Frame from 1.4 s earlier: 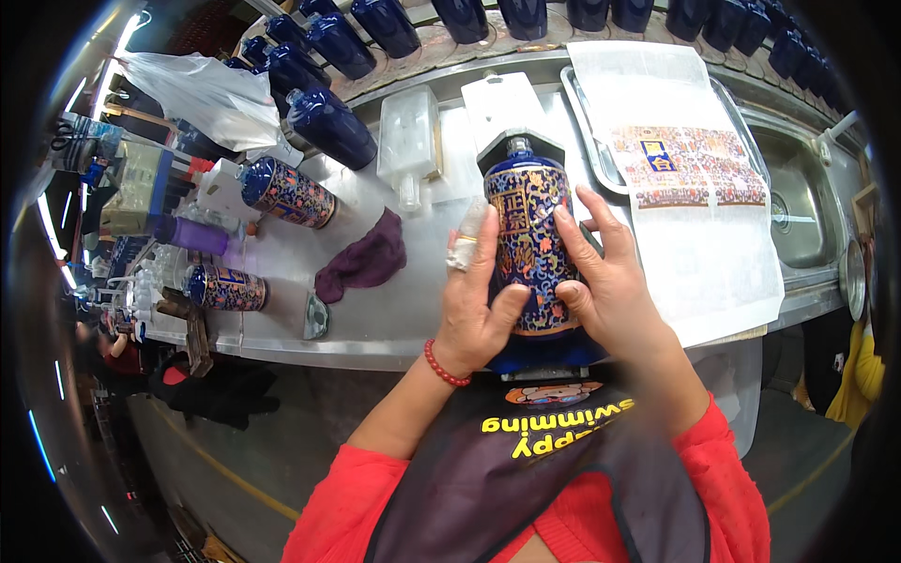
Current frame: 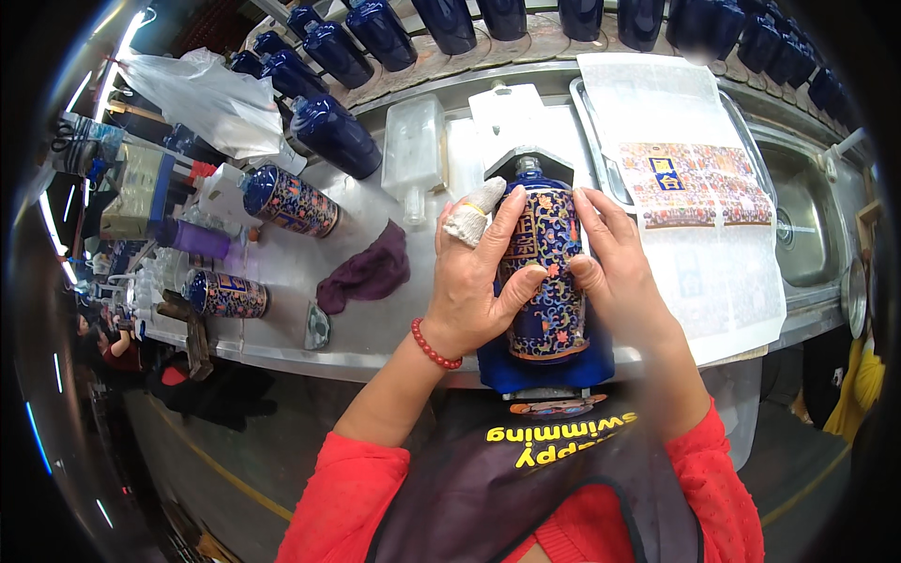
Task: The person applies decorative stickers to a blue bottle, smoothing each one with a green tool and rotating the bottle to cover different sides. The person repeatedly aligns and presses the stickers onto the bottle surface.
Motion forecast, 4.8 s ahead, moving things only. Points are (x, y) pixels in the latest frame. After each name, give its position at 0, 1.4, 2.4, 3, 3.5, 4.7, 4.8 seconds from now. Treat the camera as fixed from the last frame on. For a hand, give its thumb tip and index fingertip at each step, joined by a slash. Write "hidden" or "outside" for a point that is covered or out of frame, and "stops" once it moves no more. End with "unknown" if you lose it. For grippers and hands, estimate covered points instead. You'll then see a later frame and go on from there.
green plastic scraper: hidden hidden (600, 343) (605, 338) (599, 325) (606, 342) (613, 342)
left hand: (546, 275)/(517, 195) (547, 361)/(524, 319) (533, 334)/(525, 324) (529, 333)/(522, 327) (551, 330)/(535, 310) (549, 358)/(542, 338) (553, 367)/(546, 344)
right hand: (563, 261)/(574, 194) (604, 344)/(619, 293) (590, 335)/(587, 315) (590, 328)/(586, 308) (587, 304)/(583, 285) (599, 334)/(592, 315) (605, 330)/(599, 313)

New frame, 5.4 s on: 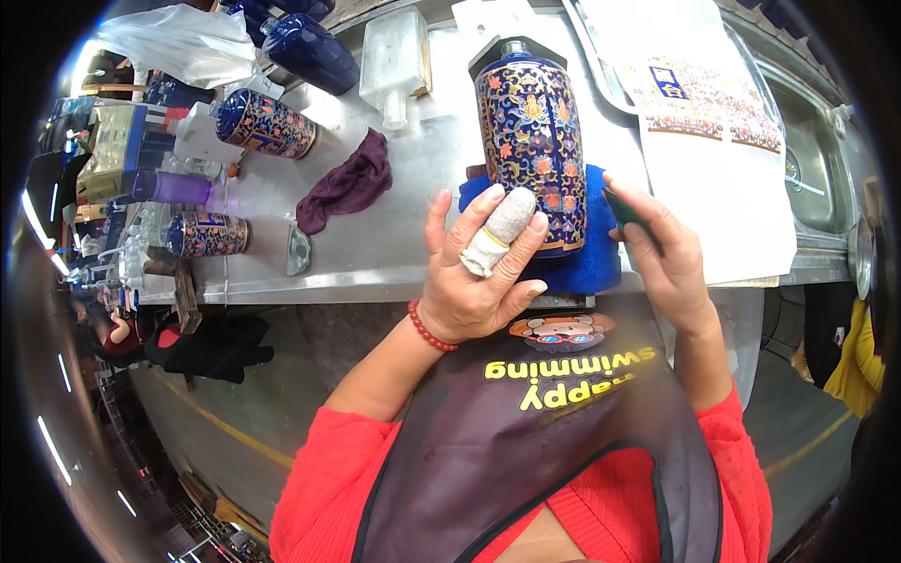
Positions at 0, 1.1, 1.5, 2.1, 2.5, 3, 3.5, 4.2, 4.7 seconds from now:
left hand: (543, 280)/(539, 218) (557, 290)/(552, 215) (553, 279)/(557, 230) (545, 263)/(539, 199) (534, 258)/(538, 208) (532, 255)/(542, 211) (548, 268)/(544, 210) (550, 262)/(531, 181) (538, 192)/(513, 105)
right hand: (632, 226)/(612, 187) (604, 253)/(579, 208) unknown

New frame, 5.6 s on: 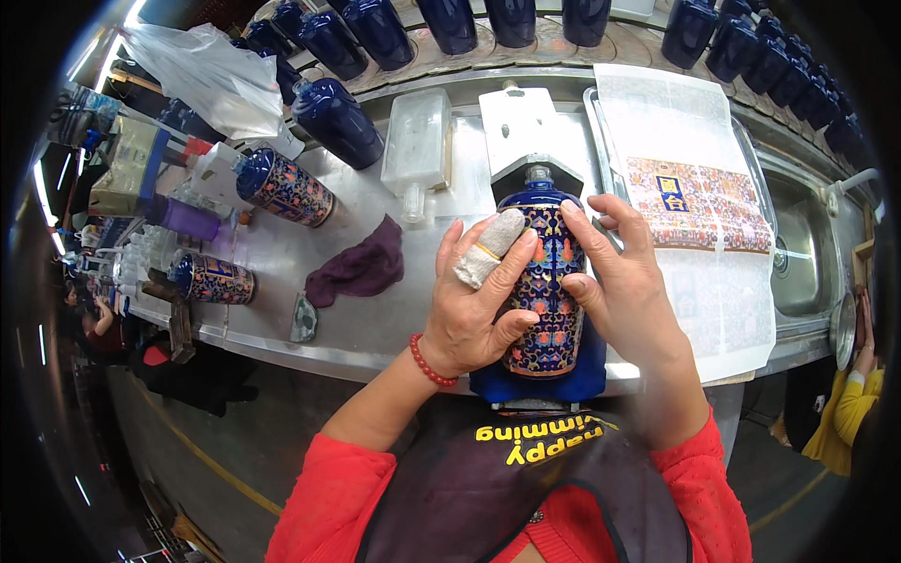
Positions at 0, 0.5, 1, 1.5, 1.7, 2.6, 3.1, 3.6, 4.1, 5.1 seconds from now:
left hand: (544, 323)/(524, 231) (546, 317)/(522, 219) (564, 311)/(532, 204) (561, 300)/(538, 207) (560, 293)/(540, 205) (549, 296)/(534, 214) (553, 295)/(536, 212) (560, 351)/(549, 276) (562, 365)/(549, 279) (555, 380)/(540, 289)
right hand: (560, 280)/(566, 212) (560, 280)/(570, 209) (557, 287)/(569, 214) (556, 295)/(568, 222) (555, 293)/(565, 222) (558, 309)/(567, 235) (554, 311)/(566, 234) (554, 341)/(566, 260) unknown

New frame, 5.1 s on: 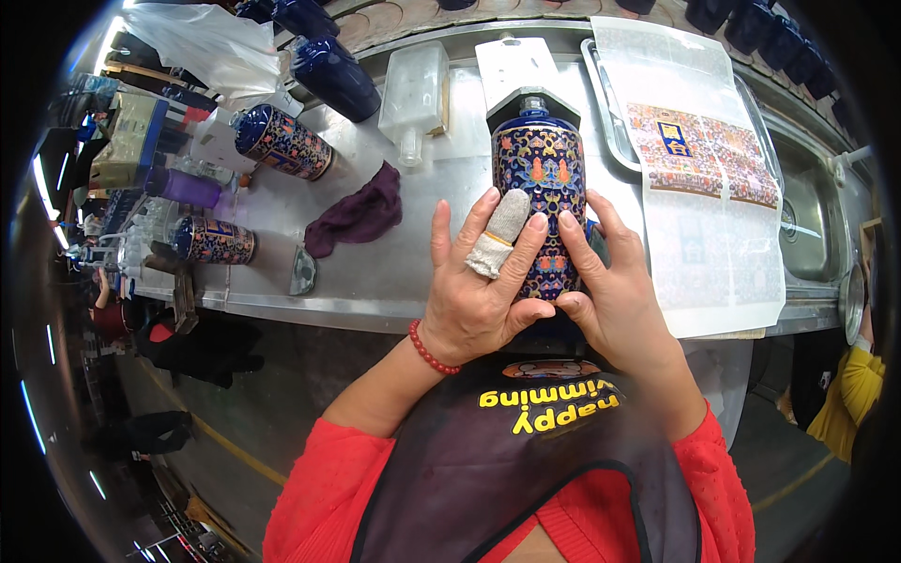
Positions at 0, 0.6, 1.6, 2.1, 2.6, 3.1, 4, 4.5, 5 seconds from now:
green plastic scraper: hidden hidden (618, 280) hidden hidden hidden hidden (519, 192) hidden
left hand: (557, 315)/(539, 220) (547, 343)/(536, 256) (553, 356)/(551, 299) (544, 351)/(549, 340) (535, 229)/(522, 148) (557, 220)/(538, 139) (576, 295)/(541, 162) (548, 324)/(505, 230) (575, 310)/(529, 184)
right hand: (550, 297)/(558, 216) (552, 321)/(560, 244) (616, 288)/(609, 259) (543, 288)/(555, 276) (624, 190)/(595, 132) (604, 204)/(565, 143) (605, 197)/(568, 141) (558, 197)/(533, 186) (596, 230)/(569, 177)

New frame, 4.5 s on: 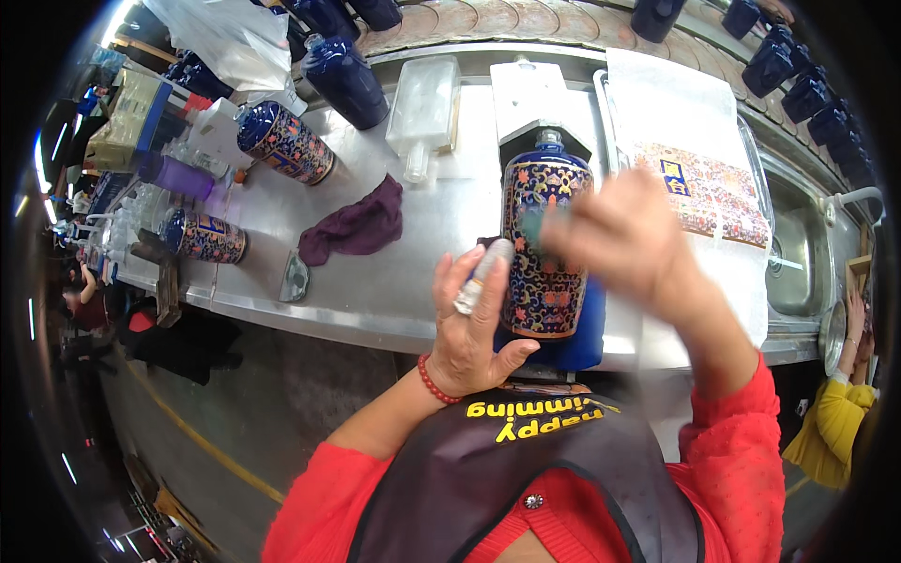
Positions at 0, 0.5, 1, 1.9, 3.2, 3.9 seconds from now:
green plastic scraper: (534, 227) hidden hidden hidden (616, 193) (607, 232)
left hand: (545, 352)/(511, 260) (573, 341)/(538, 216) (579, 348)/(576, 234) (554, 294)/(546, 208) (566, 362)/(582, 285) (531, 315)/(518, 235)
right hand: (569, 235)/(549, 224) (595, 264)/(577, 212) (596, 263)/(579, 212) (606, 249)/(581, 201) (614, 194)/(617, 164) (611, 274)/(602, 241)

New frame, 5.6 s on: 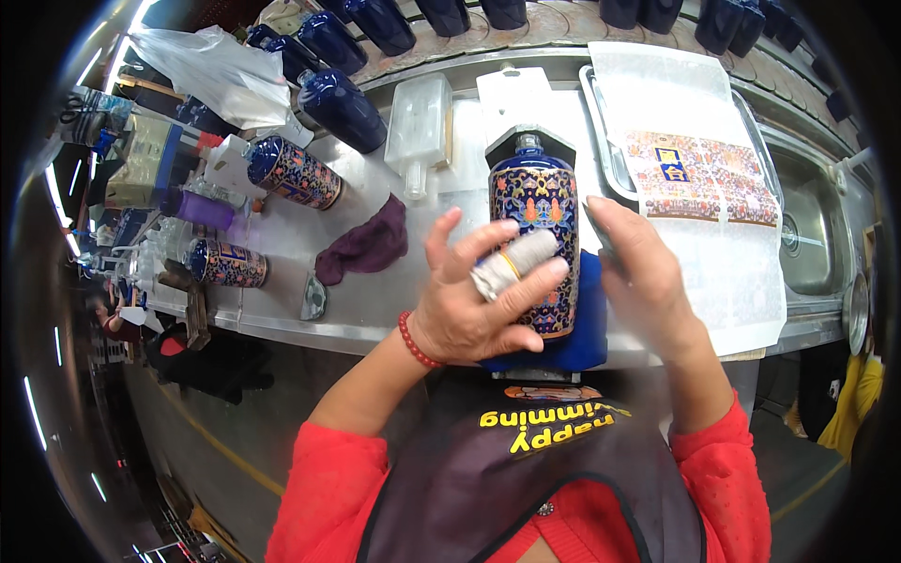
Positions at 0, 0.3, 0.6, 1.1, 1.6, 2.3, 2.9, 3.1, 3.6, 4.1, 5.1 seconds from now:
green plastic scraper: (602, 236) (602, 152) hidden hidden hidden hidden hidden hidden hidden hidden (617, 197)
left hand: (547, 351)/(549, 267) (549, 311)/(563, 237) (526, 224)/(527, 164) (537, 239)/(531, 179) (552, 241)/(530, 170) (545, 241)/(525, 170) (553, 248)/(531, 172) (550, 247)/(525, 171) (563, 295)/(517, 173) (586, 263)/(554, 164) (561, 233)/(570, 161)
right hand: (605, 256)/(591, 207) (599, 152)/(599, 132) (634, 204)/(602, 160) (607, 213)/(557, 169) (617, 216)/(567, 166) (609, 214)/(557, 167) (614, 222)/(567, 171) (613, 222)/(566, 172) (622, 230)/(593, 177) (632, 245)/(624, 193) (622, 178)/(617, 163)

